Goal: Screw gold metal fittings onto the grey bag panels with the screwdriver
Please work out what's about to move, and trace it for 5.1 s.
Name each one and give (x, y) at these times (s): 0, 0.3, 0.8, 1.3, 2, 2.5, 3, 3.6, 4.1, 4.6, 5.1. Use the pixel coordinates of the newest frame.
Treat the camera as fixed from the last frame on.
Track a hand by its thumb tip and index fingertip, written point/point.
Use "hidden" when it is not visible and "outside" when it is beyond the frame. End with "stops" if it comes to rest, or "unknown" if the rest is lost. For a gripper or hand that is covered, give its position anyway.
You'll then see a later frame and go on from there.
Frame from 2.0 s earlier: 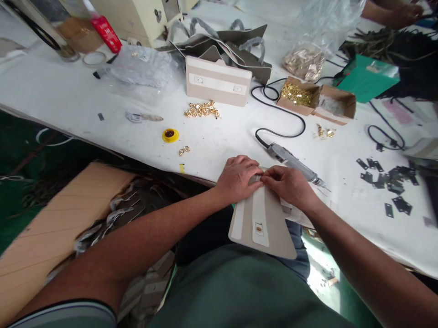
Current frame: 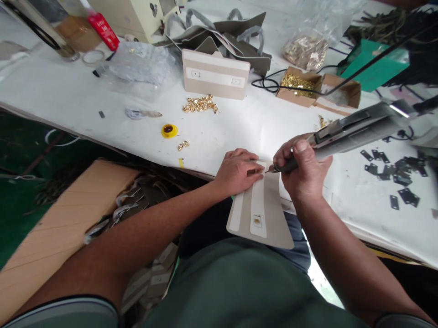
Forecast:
grey electric screwdriver: (342, 135) (327, 137) (320, 137) (315, 139) (310, 143) (321, 145) (314, 142) (295, 150) (306, 157) stops
grey bag panel with wrapped handle: (259, 206) (260, 207) (260, 208) (260, 207) (257, 205) (256, 202) (254, 204) (252, 197) (246, 216) (254, 220) (262, 223)
left hand: (262, 176)/(263, 171) (262, 176)/(263, 171) (262, 176)/(262, 171) (262, 176)/(261, 171) (262, 176)/(262, 169) (262, 177)/(263, 170) (262, 176)/(262, 170) (258, 176)/(254, 170) (263, 188)/(260, 180) (259, 202)/(262, 190) (264, 202)/(268, 197)
right hand: (296, 140)/(297, 158) (283, 143)/(284, 160) (275, 145)/(277, 161) unknown

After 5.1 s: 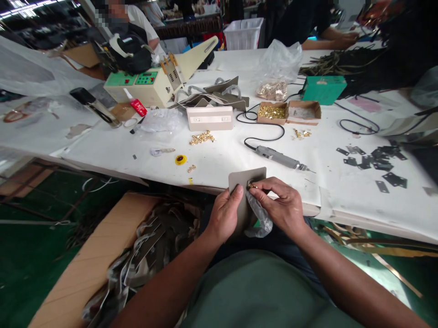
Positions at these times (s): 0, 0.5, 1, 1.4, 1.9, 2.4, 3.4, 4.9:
grey bag panel with wrapped handle: (247, 204) (250, 207) (253, 208) (254, 204) (254, 188) (239, 177) (239, 184) (259, 188)
left hand: (243, 186)/(251, 188) (245, 188)/(252, 197) (248, 181)/(255, 181) (243, 173)/(251, 171) (250, 187)/(255, 183) (246, 184)/(247, 184) (245, 184)/(247, 192) (257, 190)/(264, 200)
right hand: (253, 191)/(252, 190) (259, 194)/(249, 193) (259, 185)/(255, 183) (270, 178)/(271, 172) (275, 171)/(274, 167) (257, 201)/(259, 197) (256, 207)/(249, 199) (266, 202)/(260, 197)

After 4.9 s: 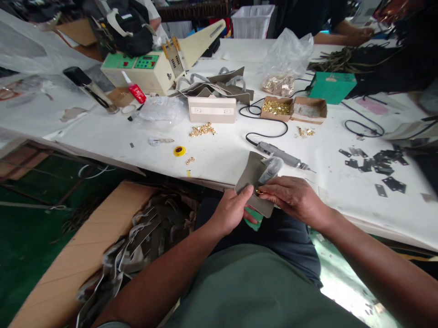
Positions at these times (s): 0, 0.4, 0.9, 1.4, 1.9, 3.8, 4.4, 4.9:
grey bag panel with wrapped handle: (259, 184) (249, 182) (247, 179) (241, 172) (236, 171) hidden hidden hidden
grey bag panel with wrapped handle: hidden hidden hidden hidden hidden hidden (210, 88) (236, 151)
left hand: (257, 186)/(262, 196) (249, 183)/(257, 190) (251, 190)/(260, 196) (249, 191)/(258, 203) (246, 188)/(254, 188) (246, 170)/(250, 171) unknown
right hand: (264, 199)/(259, 193) (259, 194)/(258, 189) (257, 190)/(259, 187) (256, 187)/(259, 187) (254, 188)/(252, 180) (276, 129)/(277, 126) (238, 89)/(239, 90) (256, 147)/(255, 150)

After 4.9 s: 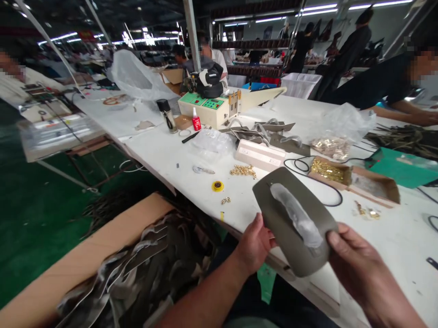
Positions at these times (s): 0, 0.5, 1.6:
grey bag panel with wrapped handle: (296, 220) (236, 279) (223, 271)
left hand: (260, 216)/(279, 217) (232, 256)/(234, 249) (220, 255)/(222, 245)
right hand: (328, 231)/(319, 228) (265, 225)/(263, 219) (237, 207)/(236, 209)

